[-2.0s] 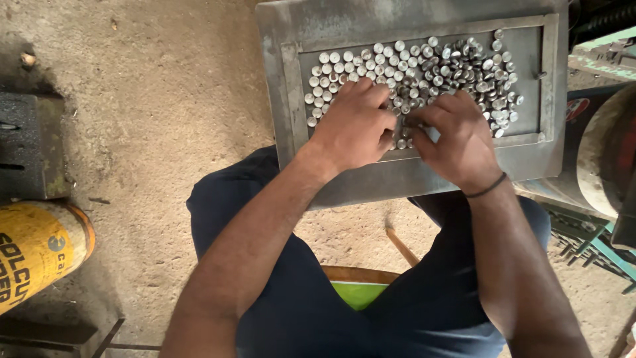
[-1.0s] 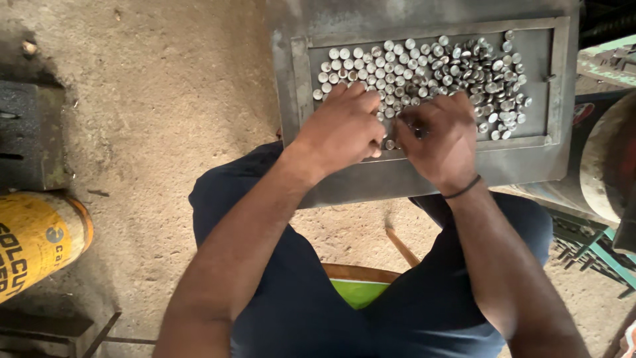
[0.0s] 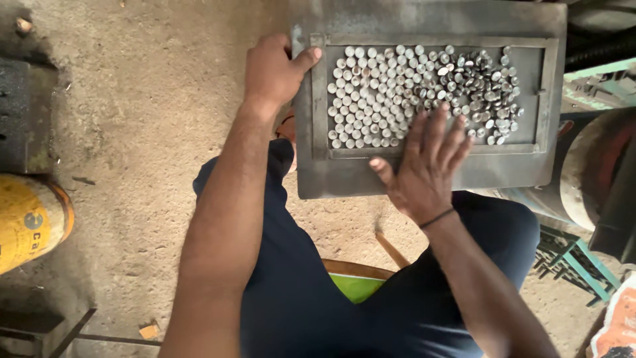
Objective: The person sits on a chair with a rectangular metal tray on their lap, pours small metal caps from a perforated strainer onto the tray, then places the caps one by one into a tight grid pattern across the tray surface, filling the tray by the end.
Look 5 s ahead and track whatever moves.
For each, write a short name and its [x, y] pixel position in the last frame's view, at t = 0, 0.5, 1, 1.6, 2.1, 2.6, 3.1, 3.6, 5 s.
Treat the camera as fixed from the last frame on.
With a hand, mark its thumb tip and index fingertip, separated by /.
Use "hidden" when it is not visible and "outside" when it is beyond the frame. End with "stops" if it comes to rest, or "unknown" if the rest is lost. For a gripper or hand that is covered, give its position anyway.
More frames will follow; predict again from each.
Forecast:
left hand: [317, 52]/[299, 59] [316, 51]/[295, 55] [365, 68]/[355, 43] [390, 141]/[386, 134] [397, 131]/[390, 122] [402, 128]/[395, 123] [415, 131]/[409, 124] [407, 137]/[406, 135] [409, 121]/[412, 113]
right hand: [373, 159]/[425, 113] [397, 119]/[456, 73] [401, 151]/[455, 103] [411, 144]/[465, 102] [437, 125]/[455, 102] [426, 128]/[428, 124] [449, 116]/[453, 115] [452, 119]/[455, 122] [452, 141]/[456, 128]

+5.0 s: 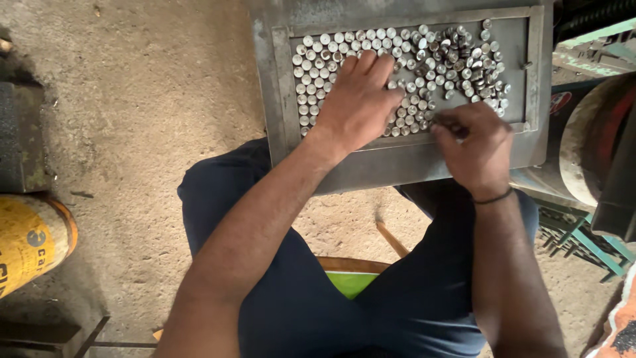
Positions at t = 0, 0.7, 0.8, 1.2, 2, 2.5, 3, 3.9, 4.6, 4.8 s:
left hand: [392, 108]/[394, 99] [397, 103]/[396, 98] [395, 102]/[397, 95] [397, 89]/[394, 88] [416, 97]/[415, 93] [407, 95]/[405, 89] [401, 79]/[405, 69] [406, 94]/[412, 74] [397, 85]/[394, 75] [396, 85]/[394, 79]
right hand: [438, 125]/[441, 111] [436, 126]/[445, 117] [426, 133]/[433, 127] [450, 108]/[457, 104] [445, 103]/[450, 104] [441, 107]/[445, 108] [425, 118]/[425, 110] [440, 90]/[438, 73] [426, 93]/[422, 80] [440, 87]/[440, 62]

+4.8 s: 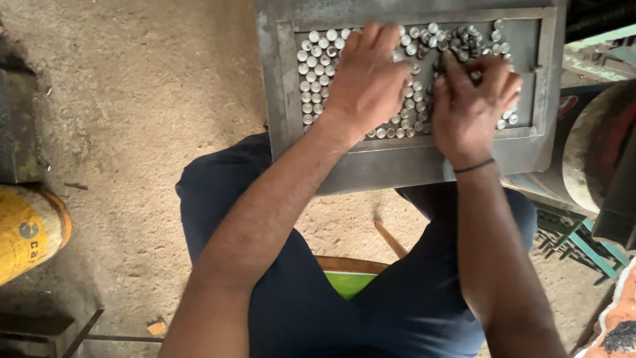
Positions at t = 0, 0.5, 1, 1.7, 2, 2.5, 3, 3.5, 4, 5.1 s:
left hand: [402, 84]/[401, 78] [407, 71]/[404, 66] [408, 78]/[406, 70] [397, 63]/[396, 56] [392, 100]/[389, 99] [396, 92]/[396, 88] [404, 94]/[396, 81] [394, 89]/[386, 85] [383, 101]/[381, 97] [269, 15]/outside
right hand: [446, 88]/[449, 63] [445, 70]/[444, 71] [432, 70]/[428, 53] [427, 79]/[429, 73] [435, 69]/[441, 61] [444, 71]/[443, 58] [427, 63]/[425, 51] [437, 43]/[439, 40] [431, 52]/[421, 37] [405, 149]/[465, 109]

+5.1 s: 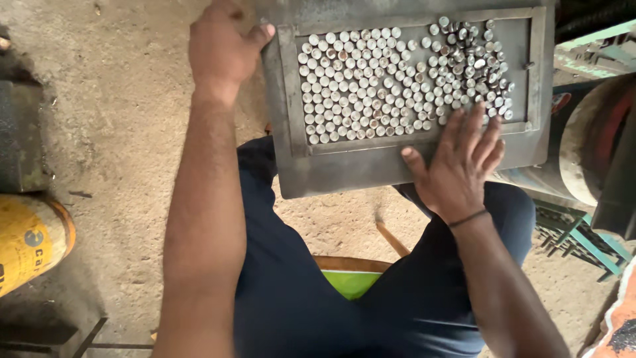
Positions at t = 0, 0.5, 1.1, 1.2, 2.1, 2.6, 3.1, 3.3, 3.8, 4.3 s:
rectangular metal tray: [413, 81] [412, 78] [404, 74] [393, 69] [388, 79] stops
left hand: [269, 23]/[240, 5] [277, 28]/[259, 36] [274, 65]/[271, 74] [264, 46]/[259, 47] [402, 58]/[415, 36] [395, 53]/[410, 34] [414, 68]/[426, 53] [423, 77]/[422, 70] [420, 70]/[424, 61] [424, 69]/[423, 60]
right hand: [404, 149]/[462, 109] [393, 123]/[425, 70] [530, 98]/[537, 88] [510, 113]/[529, 106] [384, 130]/[428, 73] [392, 117]/[437, 61] [454, 82]/[485, 53] [491, 68]/[497, 60] [474, 78]/[473, 72] [477, 71]/[480, 71]

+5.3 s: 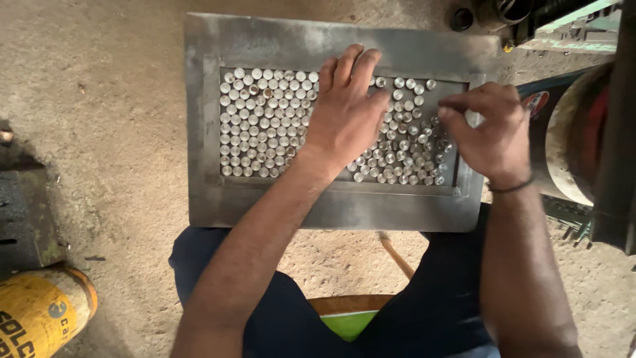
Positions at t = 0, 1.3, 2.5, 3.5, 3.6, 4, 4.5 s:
left hand: [382, 110]/[377, 104] [396, 108]/[392, 103] [415, 134]/[405, 121] [395, 130]/[395, 130] [396, 132]/[398, 127] [402, 126]/[399, 117] [408, 123]/[394, 114]
right hand: [444, 111]/[445, 102] [453, 135]/[447, 126] [446, 139]/[443, 126] [433, 136]/[434, 126] [436, 128]/[442, 120] [434, 131]/[437, 128] [435, 131]/[435, 128]

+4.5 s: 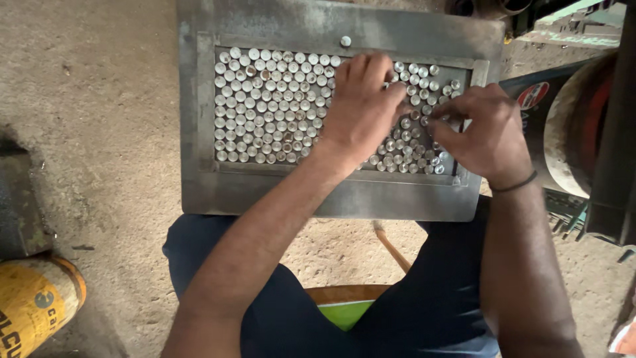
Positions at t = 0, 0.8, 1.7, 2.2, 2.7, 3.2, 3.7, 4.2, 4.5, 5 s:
left hand: [409, 110]/[395, 101] [405, 113]/[403, 107] [397, 135]/[392, 126] [399, 127]/[397, 122] [392, 127]/[390, 128] [402, 138]/[397, 138] [406, 131]/[403, 118] [406, 140]/[397, 125] [367, 104]/[364, 99] [358, 137]/[358, 126]
right hand: [436, 119]/[436, 117] [438, 139]/[447, 132] [438, 128]/[441, 117] [445, 133]/[443, 116] [444, 139]/[444, 125] [437, 139]/[443, 124] [444, 160]/[452, 150] [448, 167]/[450, 161] [407, 132]/[413, 123] [395, 121]/[399, 117]

